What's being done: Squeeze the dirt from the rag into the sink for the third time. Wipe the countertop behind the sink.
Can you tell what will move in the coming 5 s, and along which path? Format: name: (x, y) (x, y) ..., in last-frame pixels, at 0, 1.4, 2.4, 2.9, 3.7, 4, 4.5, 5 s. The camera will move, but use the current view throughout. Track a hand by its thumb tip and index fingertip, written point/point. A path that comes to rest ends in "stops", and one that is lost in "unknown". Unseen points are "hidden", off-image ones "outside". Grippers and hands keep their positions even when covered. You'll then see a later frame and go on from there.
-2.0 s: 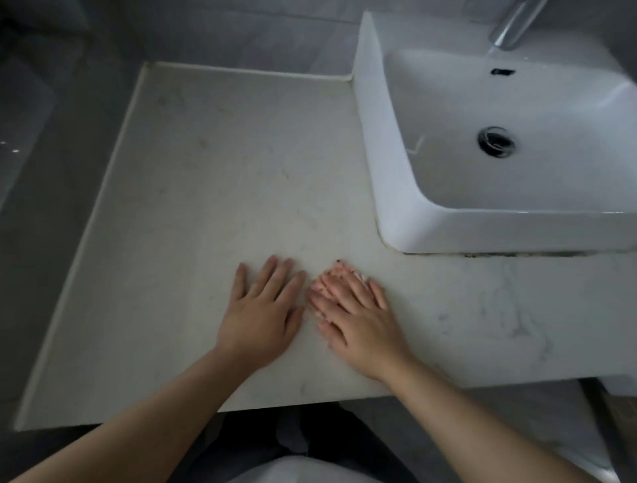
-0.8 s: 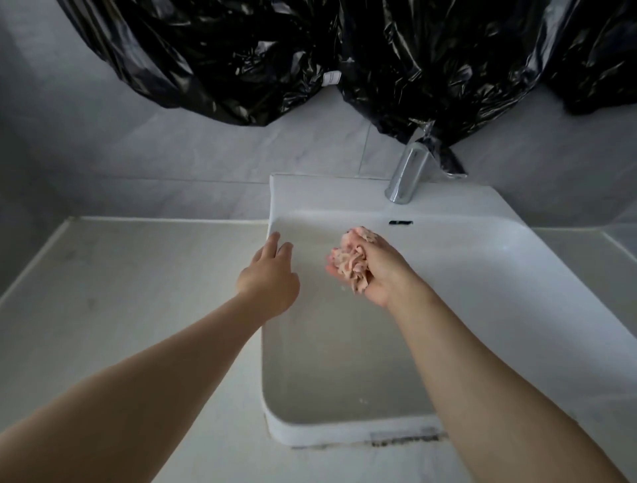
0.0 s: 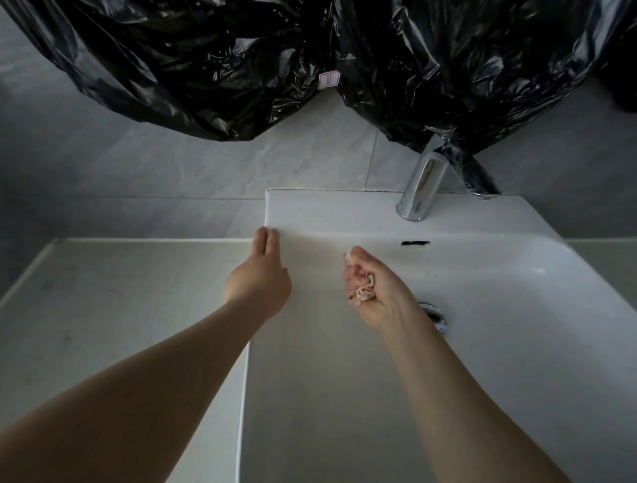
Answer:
pink patterned rag: (362, 285) (299, 215) (358, 201) (356, 196) (357, 194) (361, 207) (359, 209) (362, 199)
left hand: (279, 263)/(269, 225) (281, 232)/(271, 216) (280, 237)/(268, 233) stops
right hand: (347, 254)/(356, 254) (322, 182)/(336, 163) (353, 199)/(353, 190) (344, 199)/(347, 189) (352, 199)/(366, 194) (358, 208)/(366, 197) (354, 210)/(360, 198) (351, 202)/(358, 190)

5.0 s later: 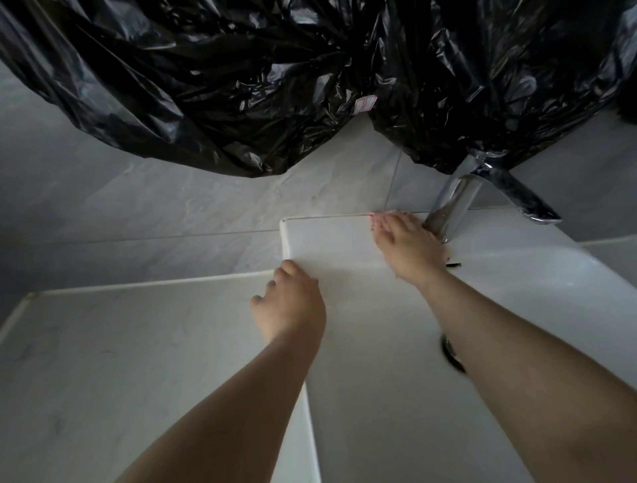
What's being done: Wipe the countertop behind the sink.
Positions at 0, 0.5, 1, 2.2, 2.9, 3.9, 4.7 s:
pink patterned rag: (383, 223) (412, 265) (454, 248) (455, 248) (503, 227) (506, 225) (517, 233)
left hand: (306, 275)/(287, 258) (352, 286)/(365, 242) (444, 270)/(438, 228) (448, 288)/(442, 228) (458, 285)/(444, 229) (470, 283)/(447, 253) (531, 237)/(516, 218)
right hand: (374, 228)/(377, 213) (421, 264)/(413, 244) (448, 235)/(440, 216) (469, 243)/(462, 215) (513, 221)/(506, 210) (508, 228)/(494, 212) (527, 208)/(514, 207)

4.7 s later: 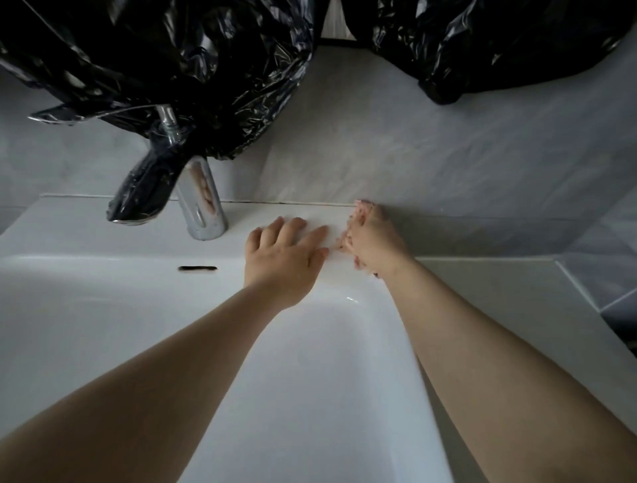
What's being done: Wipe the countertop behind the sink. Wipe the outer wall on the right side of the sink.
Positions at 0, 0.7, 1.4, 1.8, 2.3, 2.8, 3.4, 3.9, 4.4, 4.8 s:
pink patterned rag: (352, 237) (378, 285) (385, 275) (376, 260) (368, 263) (369, 272) (377, 288) (380, 319) (374, 286) (374, 323)
left hand: (322, 243)/(325, 218) (340, 238)/(333, 214) (361, 232)/(356, 213) (363, 232)/(350, 214) (366, 234)/(350, 211) (367, 232)/(351, 210) (388, 262)/(370, 229) (389, 325)/(370, 293) (388, 330)/(365, 294) (379, 326)/(363, 295)
right hand: (355, 208)/(356, 205) (385, 234)/(364, 275) (382, 243)/(355, 257) (389, 219)/(347, 232) (378, 234)/(363, 224) (376, 233)/(353, 228) (387, 249)/(359, 240) (387, 273)/(365, 260) (383, 248)/(357, 244) (382, 292)/(344, 296)

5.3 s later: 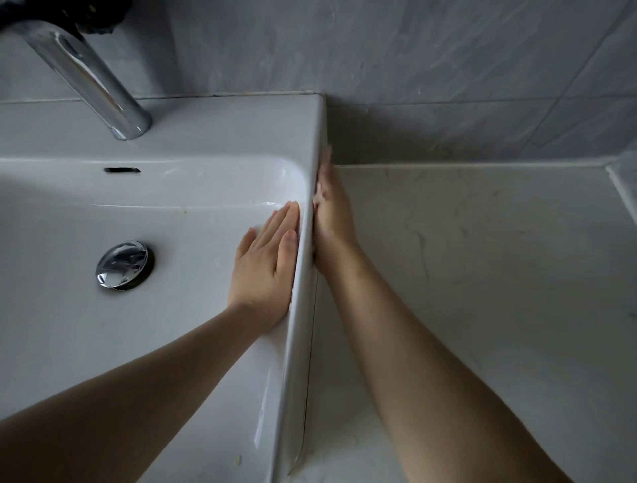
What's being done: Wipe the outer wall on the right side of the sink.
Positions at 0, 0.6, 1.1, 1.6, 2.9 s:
pink patterned rag: (318, 197) (291, 246) (308, 256) (311, 298) (285, 307)
left hand: (283, 233)/(295, 198) (295, 244)/(302, 208) (286, 236)/(294, 205) (285, 235)/(297, 202) (293, 294)/(297, 245)
right hand: (314, 157)/(305, 156) (291, 209)/(270, 187) (305, 251)/(300, 220) (315, 229)/(298, 214) (297, 261)/(282, 230)

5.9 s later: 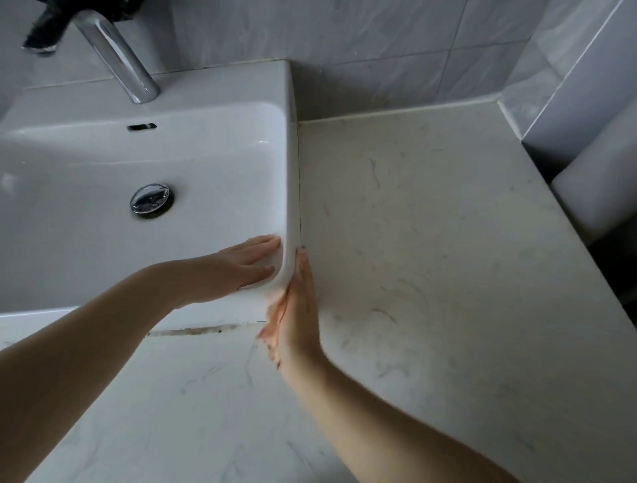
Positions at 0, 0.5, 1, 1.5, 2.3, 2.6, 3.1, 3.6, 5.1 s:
pink patterned rag: hidden (266, 313) (289, 262) (277, 278) (285, 272) (246, 293) (149, 316) (209, 307) (199, 318)

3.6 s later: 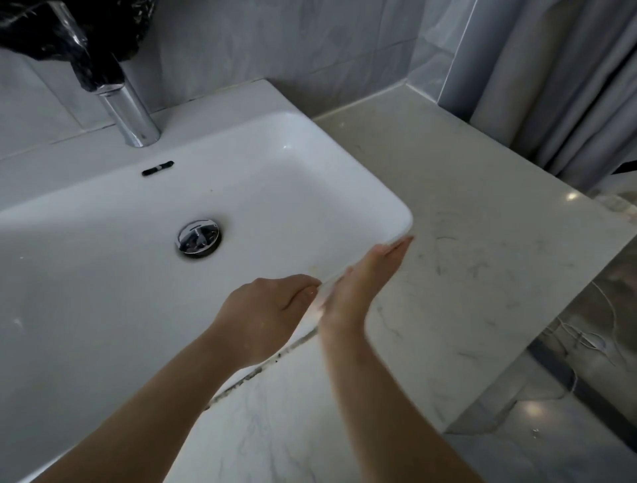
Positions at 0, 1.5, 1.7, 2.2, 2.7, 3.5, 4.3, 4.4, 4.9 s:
pink patterned rag: (334, 293) (324, 311) (319, 315) (343, 297) (343, 292) (327, 298) (286, 325) (220, 372) (199, 389)
left hand: (309, 280)/(327, 280) (292, 303)/(317, 294) (288, 303)/(317, 293) (256, 322)/(282, 322) (221, 343)/(249, 333) (183, 377)/(209, 362) (186, 376)/(200, 373) (171, 389)/(179, 393) (98, 429)/(158, 391)
right hand: (379, 238)/(398, 231) (363, 260)/(381, 252) (373, 252)/(384, 245) (385, 233)/(389, 229) (370, 240)/(379, 228) (352, 248)/(397, 240) (305, 287)/(356, 273) (241, 323)/(306, 296) (251, 320)/(264, 317)

